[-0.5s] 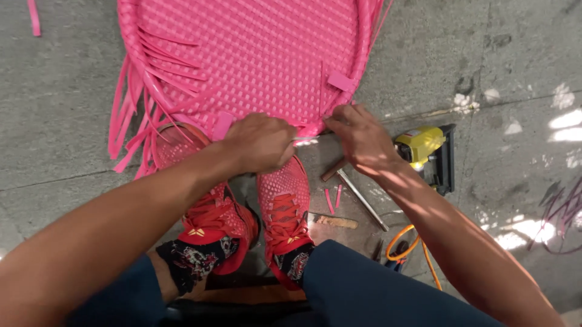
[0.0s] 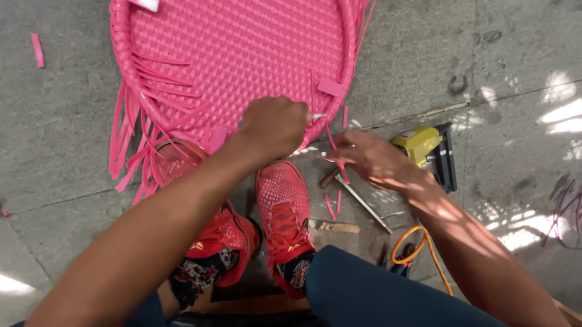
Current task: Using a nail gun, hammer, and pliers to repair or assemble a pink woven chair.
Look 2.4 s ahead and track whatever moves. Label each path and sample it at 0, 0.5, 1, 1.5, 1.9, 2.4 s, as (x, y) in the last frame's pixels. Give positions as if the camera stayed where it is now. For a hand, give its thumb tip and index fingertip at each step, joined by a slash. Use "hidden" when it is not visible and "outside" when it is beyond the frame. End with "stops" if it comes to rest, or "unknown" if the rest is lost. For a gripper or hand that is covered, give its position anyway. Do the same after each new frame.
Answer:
blue-handled weaving tool: (277, 121) (282, 121) (285, 111) (295, 90) (276, 131) (276, 136)
pink plastic weaving strip: (335, 149) (345, 127) (336, 127) (340, 126) (337, 128) (345, 139)
left hand: (305, 116)/(296, 117) (303, 127)/(297, 122) (304, 121)/(301, 116) (296, 124)/(298, 114) (297, 139)/(294, 137) (296, 138)/(294, 137)
right hand: (343, 152)/(335, 144) (356, 101)/(345, 114) (343, 96)/(337, 113) (345, 96)/(339, 113) (343, 97)/(340, 115) (344, 127)/(336, 134)

